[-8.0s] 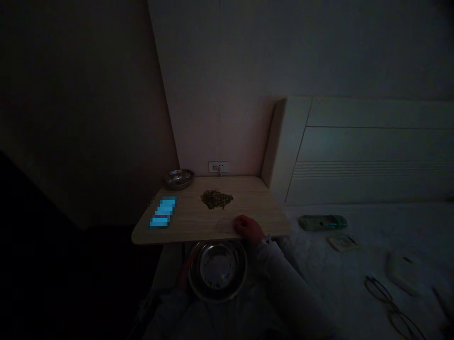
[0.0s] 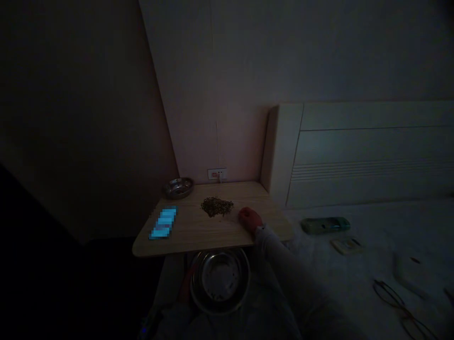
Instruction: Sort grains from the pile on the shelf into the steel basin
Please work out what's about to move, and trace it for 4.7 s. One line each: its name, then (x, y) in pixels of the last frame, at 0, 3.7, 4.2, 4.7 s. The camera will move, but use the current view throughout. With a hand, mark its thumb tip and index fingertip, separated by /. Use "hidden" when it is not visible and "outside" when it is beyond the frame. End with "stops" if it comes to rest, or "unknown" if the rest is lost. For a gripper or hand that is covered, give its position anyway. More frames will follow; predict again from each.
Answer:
clear plastic scraper: (231, 216) (219, 237) stops
right hand: (240, 215)/(240, 216) (230, 236)/(229, 234) stops

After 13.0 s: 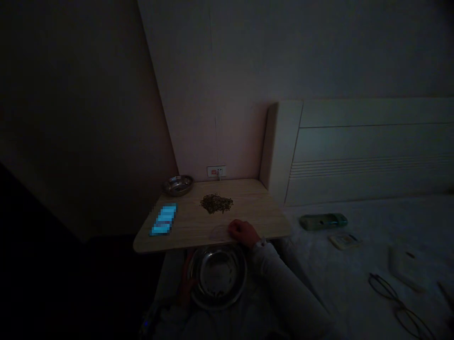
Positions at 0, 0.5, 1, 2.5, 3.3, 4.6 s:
clear plastic scraper: (220, 232) (220, 232) (220, 232) (220, 232) (219, 231) (240, 208)
right hand: (230, 231)/(230, 230) (230, 231)/(230, 229) (230, 231)/(230, 229) (230, 231)/(230, 230) (230, 231)/(230, 230) (247, 208)/(246, 208)

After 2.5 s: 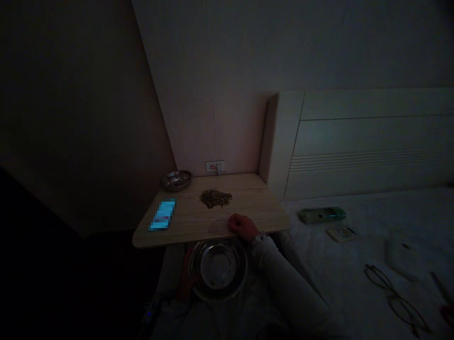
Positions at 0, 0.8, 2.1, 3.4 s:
clear plastic scraper: (219, 227) (218, 226) (239, 203) (233, 205)
right hand: (229, 225)/(229, 225) (229, 226)/(229, 224) (246, 202)/(245, 203) (243, 206)/(241, 207)

